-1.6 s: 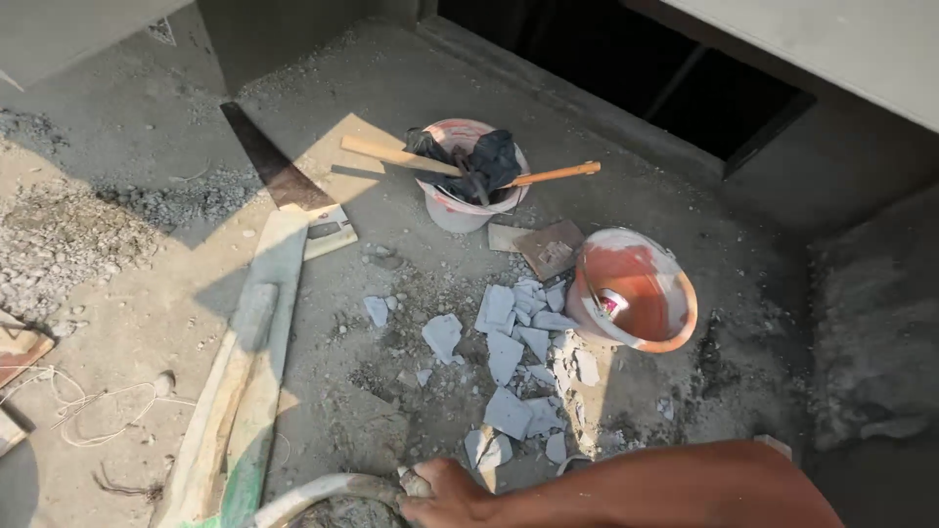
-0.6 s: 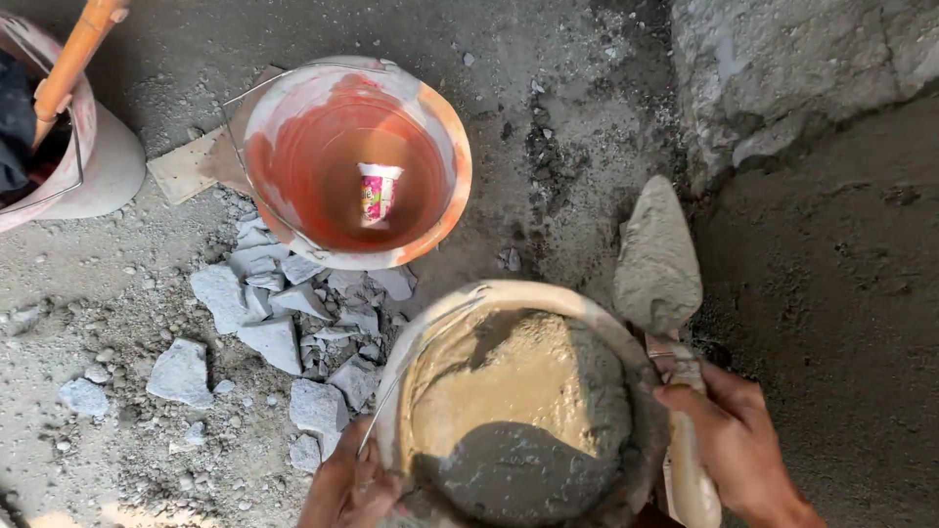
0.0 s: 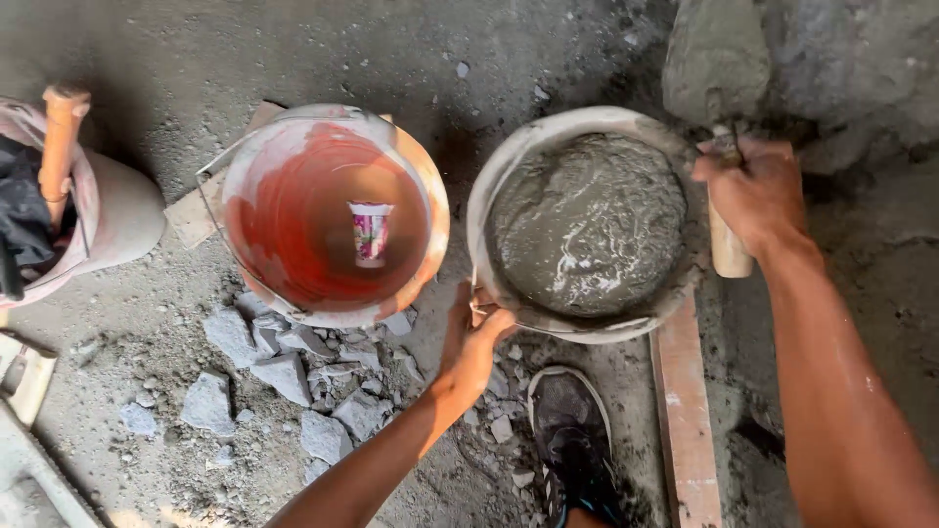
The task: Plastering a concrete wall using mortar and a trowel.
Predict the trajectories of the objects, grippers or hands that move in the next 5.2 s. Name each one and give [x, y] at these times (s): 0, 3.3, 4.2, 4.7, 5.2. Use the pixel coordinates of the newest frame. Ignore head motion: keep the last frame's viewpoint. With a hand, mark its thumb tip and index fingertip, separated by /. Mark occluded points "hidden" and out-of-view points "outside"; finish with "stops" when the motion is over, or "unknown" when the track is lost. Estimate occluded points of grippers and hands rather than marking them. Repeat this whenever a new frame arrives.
white bucket of mortar: [587, 224] [581, 246] stops
trowel with wooden handle: [720, 117] hidden [759, 247] [740, 212] [703, 220]
orange water bucket: [335, 216] [335, 216] [245, 119] [94, 89] outside
rectangular wooden float: hidden [153, 228] [99, 345] stops
left hand: [506, 313]/[495, 282] [130, 287]/[123, 292] [230, 185]/[231, 166] unknown
right hand: [712, 164]/[703, 161] [756, 273]/[765, 246] [724, 325]/[717, 303] [709, 303]/[716, 277] [680, 296]/[712, 263]

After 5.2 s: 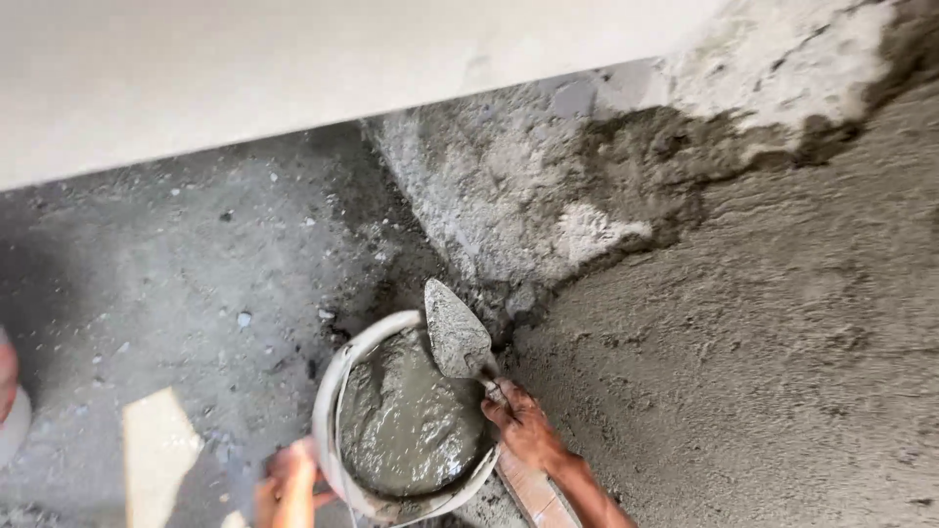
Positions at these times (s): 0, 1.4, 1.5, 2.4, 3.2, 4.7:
white bucket of mortar: [411, 415] [311, 492] [322, 488] [326, 463] [331, 471] [318, 481]
trowel with wooden handle: [469, 352] [409, 427] [409, 503] [376, 511] [413, 510] [399, 507]
left hand: [333, 471]/[330, 487] [217, 461]/[210, 483] [226, 453]/[216, 472] [193, 435]/[214, 444] [217, 419]/[225, 438] [250, 440]/[235, 459]
right hand: [483, 402]/[488, 374] outside outside/[416, 527] [421, 480]/[422, 494] outside outside/[435, 514]

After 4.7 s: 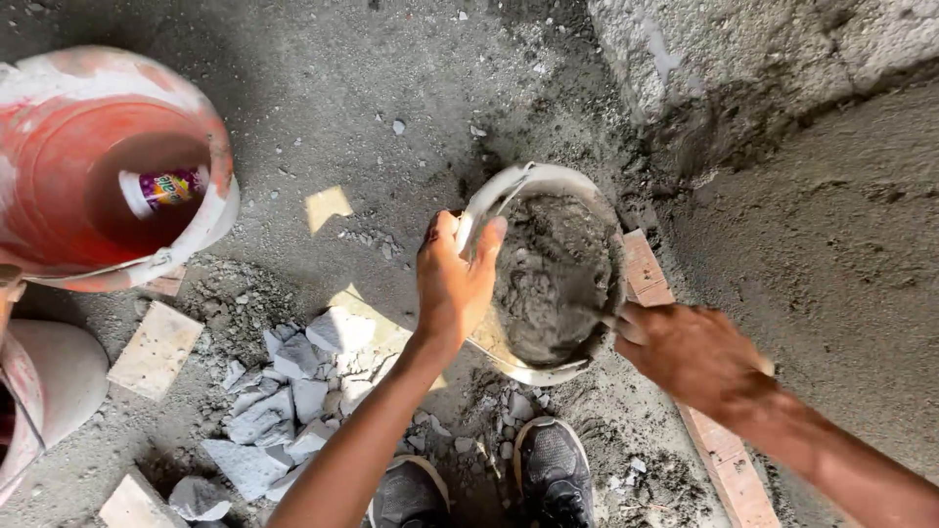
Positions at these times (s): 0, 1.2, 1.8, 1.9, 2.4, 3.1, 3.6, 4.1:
white bucket of mortar: [540, 274] [536, 277] [515, 269] [509, 269] [518, 274] [576, 265] [495, 271] [512, 275]
trowel with wooden handle: [602, 317] hidden [610, 312] [618, 296] [834, 102] [620, 329] [608, 314] outside
left hand: [496, 220]/[472, 239] [495, 227]/[474, 240] [455, 216]/[436, 239] [444, 223]/[430, 234] [455, 222]/[434, 234] [547, 200]/[525, 210] [402, 193]/[412, 217] [454, 208]/[426, 234]

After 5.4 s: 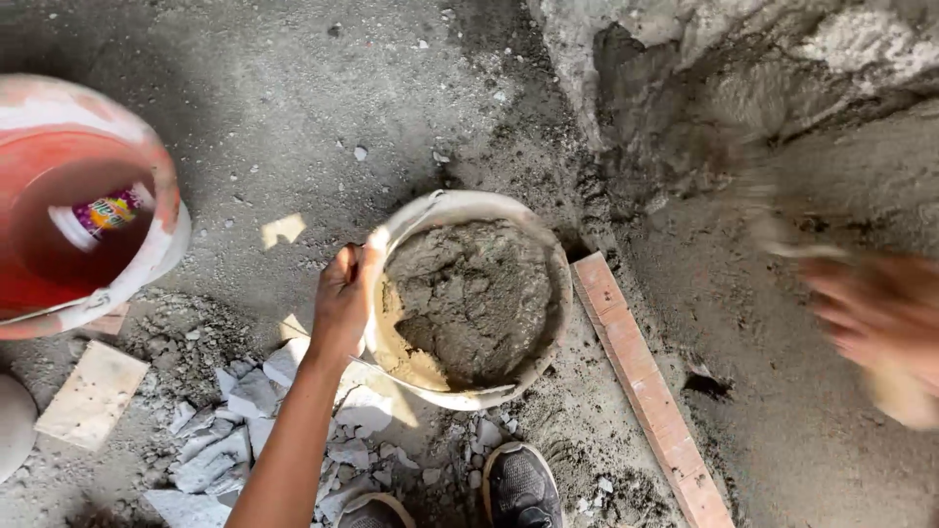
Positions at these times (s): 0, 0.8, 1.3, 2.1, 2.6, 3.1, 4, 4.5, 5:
white bucket of mortar: [464, 301] [461, 293] [453, 297] [471, 301] [380, 324] [396, 324] [384, 322] [381, 335] [398, 314]
trowel with wooden handle: [785, 242] [786, 239] [578, 294] [536, 291] [504, 266] [483, 337] [476, 354] [708, 134] [540, 282]
left hand: [375, 243]/[378, 271] [402, 256]/[382, 267] [378, 262]/[367, 283] [416, 309]/[389, 257] [305, 359]/[304, 320] [336, 330]/[341, 297] [308, 335]/[298, 304] [287, 352]/[282, 323] [345, 309]/[345, 271]
right hand: [730, 295]/[718, 283] [804, 282]/[797, 315] [624, 312]/[615, 313] [563, 317]/[569, 310] [549, 293]/[546, 272] [540, 342]/[541, 333] [514, 366]/[517, 355] [721, 196]/[703, 179] [581, 316]/[580, 296]

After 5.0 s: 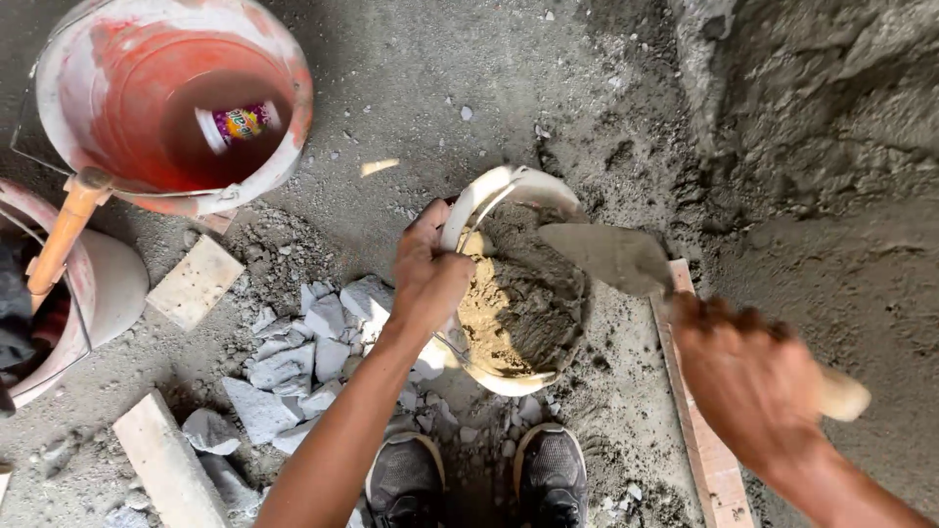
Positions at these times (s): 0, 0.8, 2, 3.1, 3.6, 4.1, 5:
white bucket of mortar: [511, 282] [489, 278] [491, 279] [490, 285] [493, 282] [467, 282] [469, 279]
trowel with wooden handle: [660, 286] [648, 295] outside [717, 263] [581, 325] [559, 310] [693, 138]
left hand: [461, 263]/[470, 225] [417, 264]/[419, 233] [419, 273]/[420, 243] [424, 280]/[424, 248] [432, 286]/[440, 250] [396, 285]/[391, 256] [381, 284]/[382, 254]
right hand: [701, 333]/[702, 312] [685, 329]/[668, 327] outside/[917, 233] [768, 334]/[760, 335] [624, 343]/[632, 336] [608, 347]/[609, 337] [700, 172]/[700, 174]

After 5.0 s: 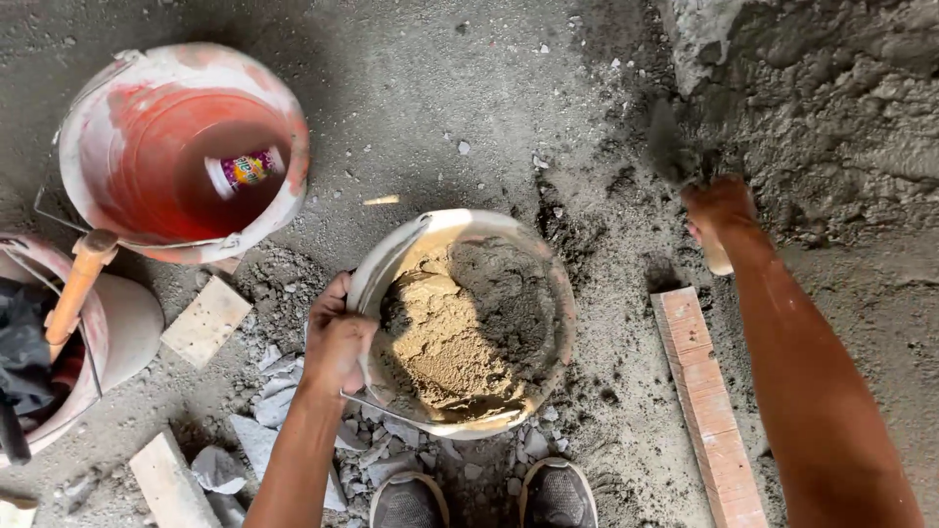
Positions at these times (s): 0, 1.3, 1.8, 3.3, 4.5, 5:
white bucket of mortar: [461, 323] [461, 325] [478, 322] [471, 334] [487, 329] [501, 330]
trowel with wooden handle: [687, 176] [761, 265] [696, 264] [597, 313] hidden [874, 254]
left hand: [376, 329]/[376, 301] [383, 337]/[377, 311] [417, 324]/[416, 295] [441, 342]/[449, 304] [411, 334]/[408, 307] [449, 329]/[445, 302]
right hand: [696, 210]/[697, 211] [790, 317]/[783, 315] [717, 283]/[727, 301] [641, 349]/[662, 343] outside [921, 293]/[879, 307]

